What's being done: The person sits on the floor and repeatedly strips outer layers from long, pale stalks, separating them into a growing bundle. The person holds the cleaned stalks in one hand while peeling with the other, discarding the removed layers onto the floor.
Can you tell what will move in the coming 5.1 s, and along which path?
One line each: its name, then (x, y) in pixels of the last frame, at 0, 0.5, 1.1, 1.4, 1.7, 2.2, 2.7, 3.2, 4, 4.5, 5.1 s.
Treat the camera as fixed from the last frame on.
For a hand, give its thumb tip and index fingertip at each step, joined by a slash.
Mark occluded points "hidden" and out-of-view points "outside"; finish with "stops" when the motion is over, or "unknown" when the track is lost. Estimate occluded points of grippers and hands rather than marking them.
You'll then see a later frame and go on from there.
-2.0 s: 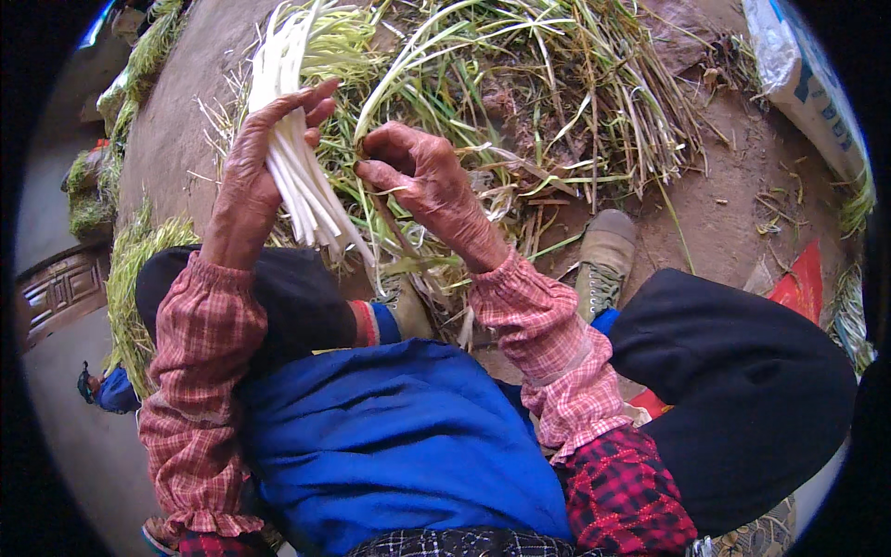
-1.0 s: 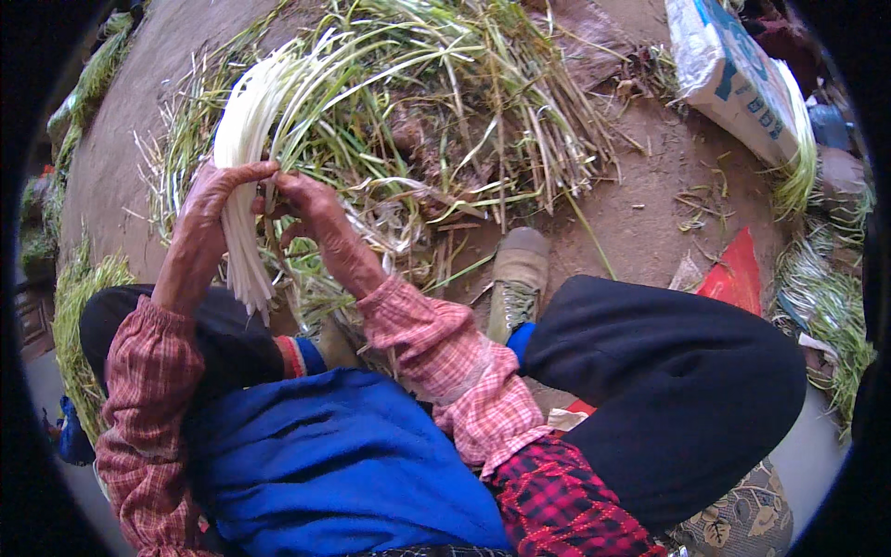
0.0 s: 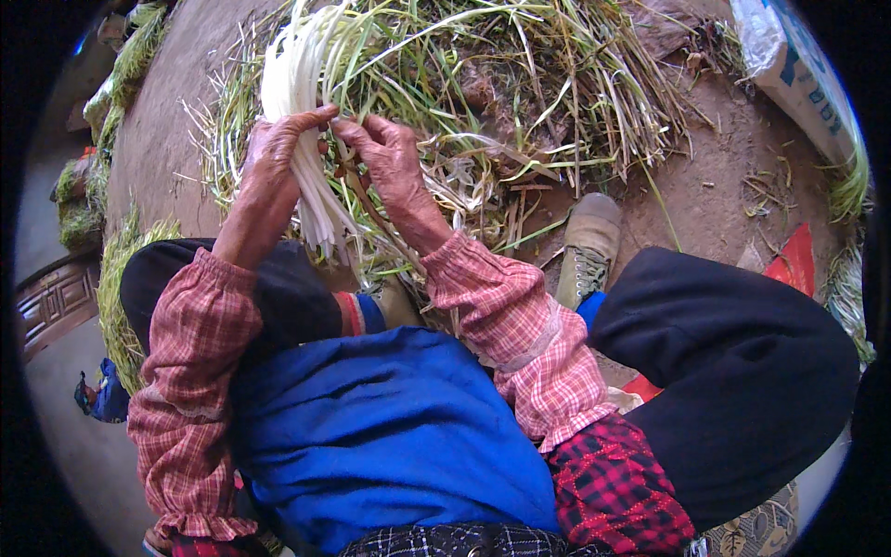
bundle of peeled pale stalks: (298, 111) (288, 114) (310, 107) (331, 107) (326, 108) (239, 96) (151, 103) (179, 109) (230, 116) (197, 121) (214, 114)
long pale stalk with leafy top: (334, 128) (332, 127) (341, 148) (352, 153) (345, 142) (284, 128) (199, 115) (234, 122) (273, 139) (246, 113) (268, 133)
left hand: (324, 108)/(328, 107) (324, 106)/(320, 109) (309, 126)/(325, 118) (344, 120)/(342, 117) (345, 117)/(348, 122) (230, 104)/(257, 85) (120, 119)/(130, 98) (175, 85)/(196, 61) (234, 78)/(240, 81) (198, 87)/(192, 101) (215, 84)/(224, 84)
right hand: (339, 125)/(335, 139) (368, 123)/(356, 132) (351, 135)/(330, 156) (340, 159)/(338, 166) (353, 174)/(358, 170) (404, 188)/(401, 175) (415, 175)/(422, 158) (314, 197)/(307, 173) (299, 169)/(308, 186) (514, 64)/(505, 87) (433, 157)/(429, 142)

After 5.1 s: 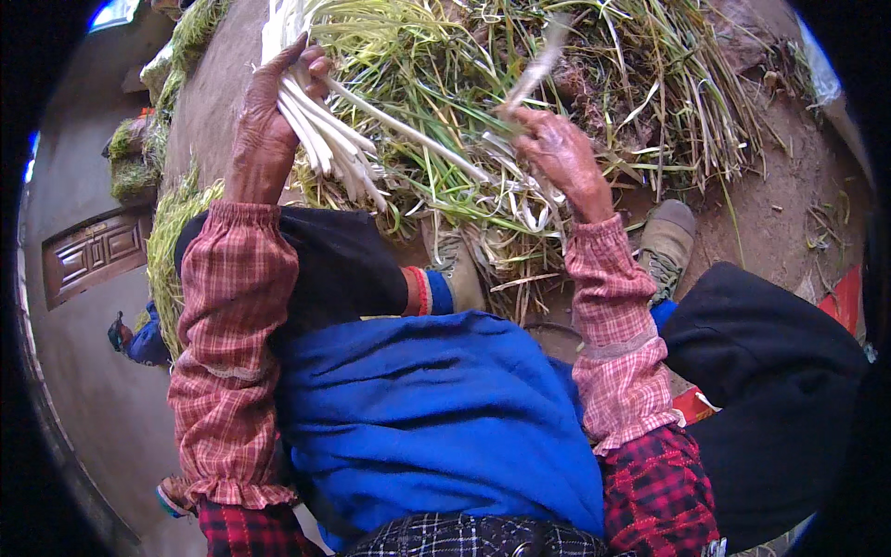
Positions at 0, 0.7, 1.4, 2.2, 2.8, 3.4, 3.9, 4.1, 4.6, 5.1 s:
bundle of peeled pale stalks: (290, 72) (341, 106) (329, 142) (317, 130) (282, 105) hidden hidden hidden (323, 105) (333, 115)
long pale stalk with leafy top: (348, 96) (381, 138) (367, 172) (363, 160) (328, 142) hidden hidden hidden (373, 194) (383, 170)
small beige cloth: (706, 402) (706, 402) (706, 402) (706, 402) (706, 402) (706, 402) (690, 428) (685, 429) hidden hidden
left hand: (293, 42)/(301, 43) (354, 79)/(371, 79) (344, 117)/(360, 111) (335, 94)/(352, 87) (309, 85)/(318, 77) (301, 91)/(308, 85) (307, 96)/(316, 91) (310, 95)/(319, 90) (329, 85)/(342, 82) (343, 89)/(351, 90)
right hand: (515, 140)/(511, 125) (431, 51)/(433, 37) (473, 104)/(471, 79) (422, 12)/(420, 8) (827, 179)/(821, 161) (667, 412)/(685, 403) (639, 402)/(667, 393) (638, 405)/(661, 394) (784, 325)/(783, 320) outside

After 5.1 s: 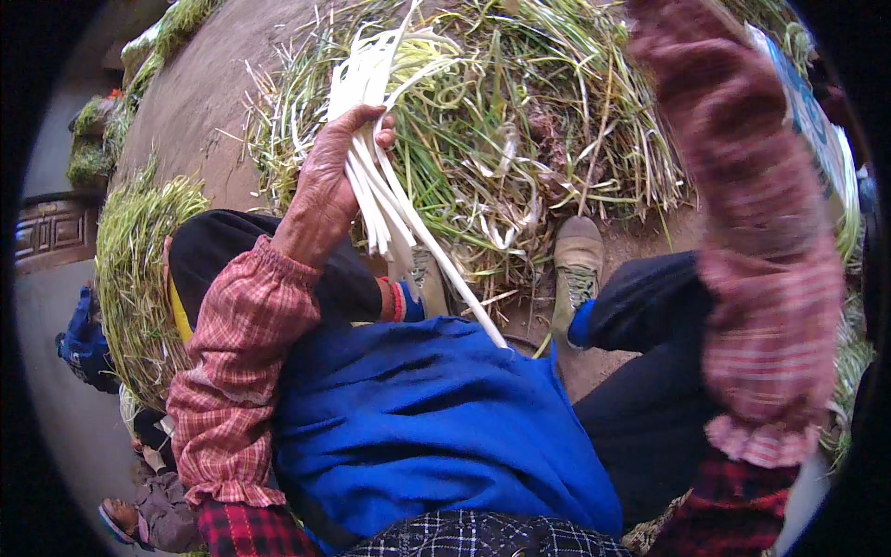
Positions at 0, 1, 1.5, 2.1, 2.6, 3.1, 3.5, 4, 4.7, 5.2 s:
bundle of peeled pale stalks: (358, 128) (352, 143) (367, 158) (367, 155) (315, 110) (262, 100) (320, 78) (321, 72) (301, 85) (303, 87)
long pale stalk with leafy top: (395, 188) (374, 199) (386, 204) (384, 196) (360, 173) (303, 166) (375, 147) (395, 99) (372, 119) (435, 60)
small beige cloth: hidden (489, 104) (396, 106) (457, 118) hidden hidden hidden hidden hidden hidden
left hand: (377, 105)/(377, 108) (375, 141)/(379, 148) (390, 153)/(395, 162) (390, 152)/(394, 159) (329, 87)/(339, 75) (280, 72)/(300, 64) (324, 59)/(338, 46) (306, 46)/(308, 28) (294, 48)/(301, 31) (305, 39)/(316, 26)
right hand: outside (490, 107)/(491, 109) (428, 112)/(429, 102) (463, 124)/(469, 119) (589, 75)/(576, 64) (729, 311)/(726, 297) (744, 328)/(744, 313) (488, 150)/(474, 114) (391, 153)/(401, 168) (382, 80)/(389, 82)

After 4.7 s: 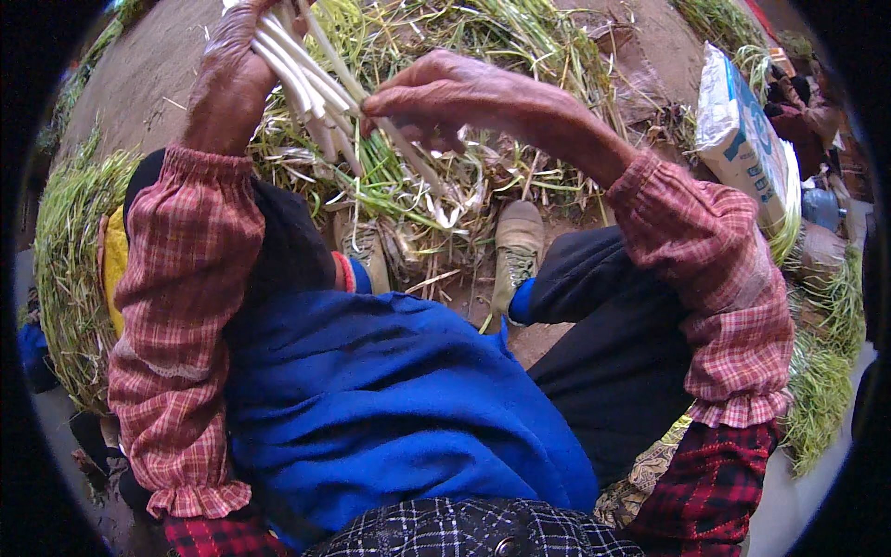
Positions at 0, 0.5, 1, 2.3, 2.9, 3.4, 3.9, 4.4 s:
bundle of peeled pale stalks: (274, 39) (276, 41) (261, 34) (299, 64) (335, 90) (310, 85) (338, 100) (329, 90)
long pale stalk with leafy top: (345, 77) (420, 27) hidden hidden hidden hidden hidden hidden
long pale stalk with leafy top: hidden hidden (536, 89) (381, 125) (356, 112) (335, 103) (371, 114) (362, 105)
left hand: outside outside (259, 8)/outside (324, 38)/(329, 42) (353, 84)/(365, 84) (330, 74)/(344, 77) (341, 131)/(373, 101) (341, 89)/(359, 87)
right hand: (369, 106)/(371, 127) (366, 36)/(368, 43) (514, 105)/(517, 98) (369, 143)/(376, 155) (341, 163)/(355, 157) (361, 122)/(349, 138) (400, 75)/(389, 92) (404, 76)/(390, 85)

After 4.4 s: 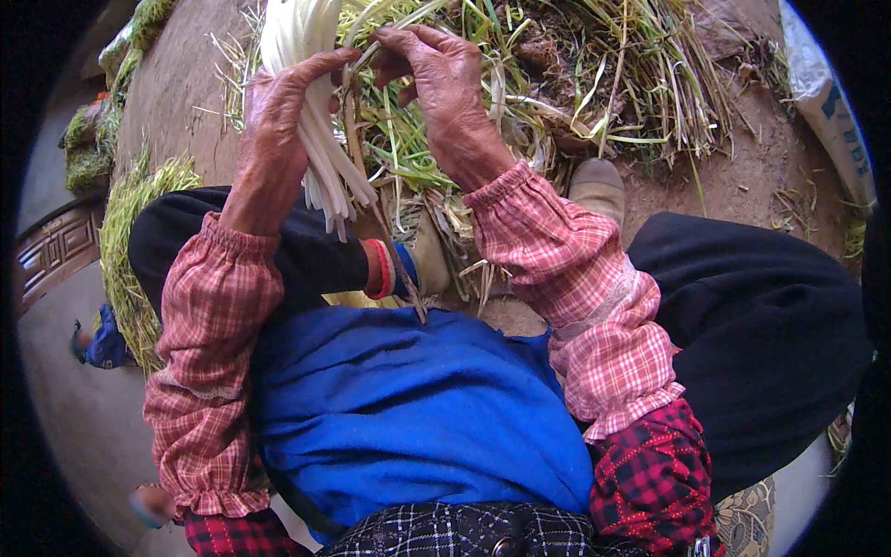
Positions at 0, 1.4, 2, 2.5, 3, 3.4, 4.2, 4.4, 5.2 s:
bundle of peeled pale stalks: (303, 77) (273, 72) (160, 70) (198, 57) (204, 62) (264, 71) (193, 75) (175, 74) (196, 71)
long pale stalk with leafy top: (348, 81) (341, 82) (254, 57) (286, 64) (287, 85) (315, 70) (274, 81) (278, 87) (285, 71)
left hand: (314, 73)/(344, 59) (252, 46)/(300, 32) (148, 52)/(174, 26) (191, 32)/(205, 12) (178, 38)/(193, 18) (266, 18)/(285, 13) (153, 58)/(170, 49) (136, 53)/(161, 36) (177, 53)/(188, 28)
right hand: (388, 33)/(376, 48) (381, 126)/(403, 137) (444, 197)/(453, 198) (421, 113)/(425, 84) (338, 135)/(331, 138) (349, 94)/(343, 94) (394, 176)/(377, 165) (437, 201)/(435, 197) (347, 120)/(341, 136)

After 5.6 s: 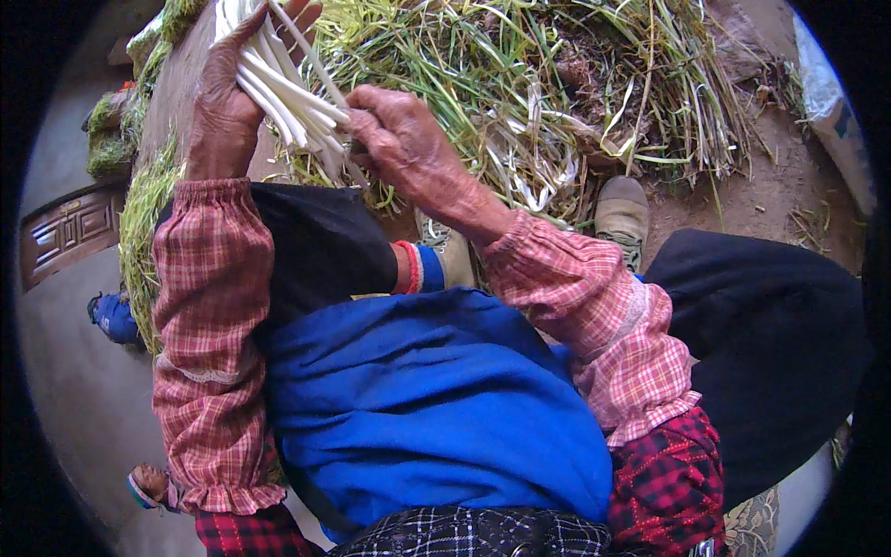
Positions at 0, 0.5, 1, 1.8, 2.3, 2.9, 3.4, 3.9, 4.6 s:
bundle of peeled pale stalks: (255, 58) (197, 77) (138, 55) (228, 27) (232, 44) (153, 45) (106, 192) (203, 226) (159, 194)
left hand: (247, 32)/(269, 5) (185, 28)/(220, 11) (133, 32)/(141, 4) (186, 9)/outside (196, 18)/outside unknown
right hand: (344, 116)/(345, 126) (306, 19)/(300, 28) outside/(192, 11) (356, 23)/outside (309, 67)/(394, 46) (337, 68)/(349, 66) unknown

